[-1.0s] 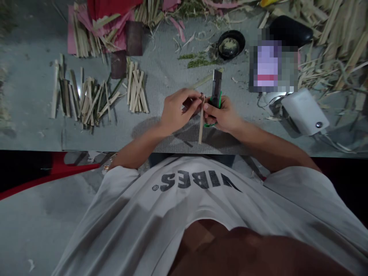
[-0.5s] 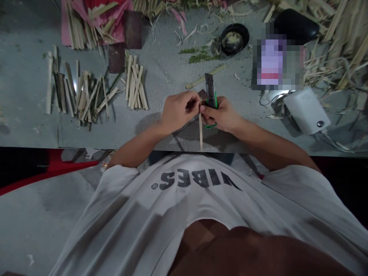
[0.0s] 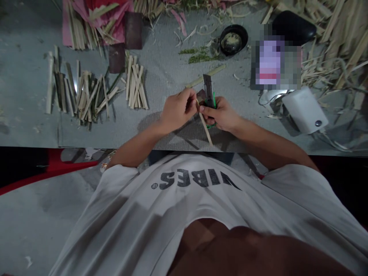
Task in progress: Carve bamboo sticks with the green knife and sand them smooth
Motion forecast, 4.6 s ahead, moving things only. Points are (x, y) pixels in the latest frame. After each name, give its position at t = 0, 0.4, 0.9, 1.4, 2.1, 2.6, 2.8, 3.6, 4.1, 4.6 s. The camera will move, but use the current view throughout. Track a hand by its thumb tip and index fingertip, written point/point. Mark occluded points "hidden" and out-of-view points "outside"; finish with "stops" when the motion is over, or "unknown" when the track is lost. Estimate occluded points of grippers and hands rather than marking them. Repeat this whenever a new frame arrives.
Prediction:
green utility knife: (210, 98) (210, 98) (219, 88) (220, 89) (227, 82) (210, 109) (210, 109) (212, 113) (213, 106) (215, 109)
long flat bamboo stick: (204, 124) (203, 125) (203, 113) (201, 112) (201, 104) (195, 81) (198, 82) (198, 83) (199, 85) (199, 87)
left hand: (197, 101)/(192, 102) (193, 98)/(193, 98) (196, 96)/(195, 97) (204, 107)/(198, 110) (204, 102)/(197, 110) (193, 91)/(192, 98) (194, 93)/(193, 100) (195, 92)/(192, 104) (197, 92)/(193, 105) (197, 95)/(194, 106)
right hand: (198, 110)/(205, 115) (198, 107)/(202, 114) (200, 90)/(205, 101) (199, 93)/(205, 101) (209, 84)/(211, 93) (197, 90)/(201, 113) (197, 92)/(202, 112) (196, 92)/(203, 108) (196, 95)/(204, 107) (198, 98)/(207, 108)

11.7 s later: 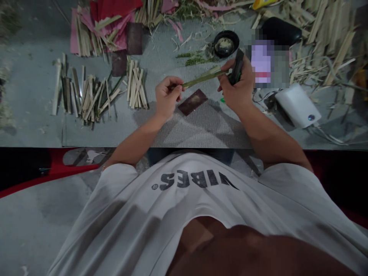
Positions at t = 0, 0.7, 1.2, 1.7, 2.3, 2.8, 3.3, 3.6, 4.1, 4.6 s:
green utility knife: (235, 73) (233, 75) (231, 74) (238, 90) stops
long flat bamboo stick: (204, 78) (204, 81) (171, 47) (218, 80) (218, 80) (217, 71) (221, 74) (216, 75) (218, 81) (220, 87)
left hand: (181, 80)/(181, 87) (191, 86)/(184, 100) (172, 74)/(176, 80) (192, 93)/(190, 100) (196, 100)/(194, 100) (189, 116)/(195, 94) (194, 112)/(198, 89) (192, 112)/(197, 92) (193, 113)/(200, 90) (193, 110)/(199, 87)
right hand: (216, 77)/(221, 74) (223, 64)/(223, 71) (221, 72)/(221, 78) (199, 82)/(202, 87) (207, 76)/(203, 92) (194, 96)/(204, 92) (189, 88)/(200, 92) (192, 95)/(200, 94) (192, 90)/(202, 95) unknown

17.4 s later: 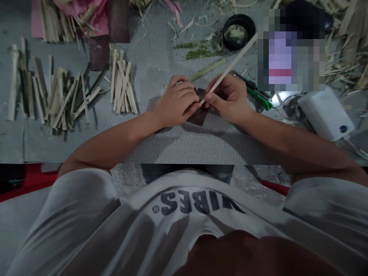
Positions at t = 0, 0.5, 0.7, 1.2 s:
right hand: (205, 95)/(206, 93) (208, 89)/(208, 93) (207, 90)/(209, 93) (217, 79)/(217, 84)

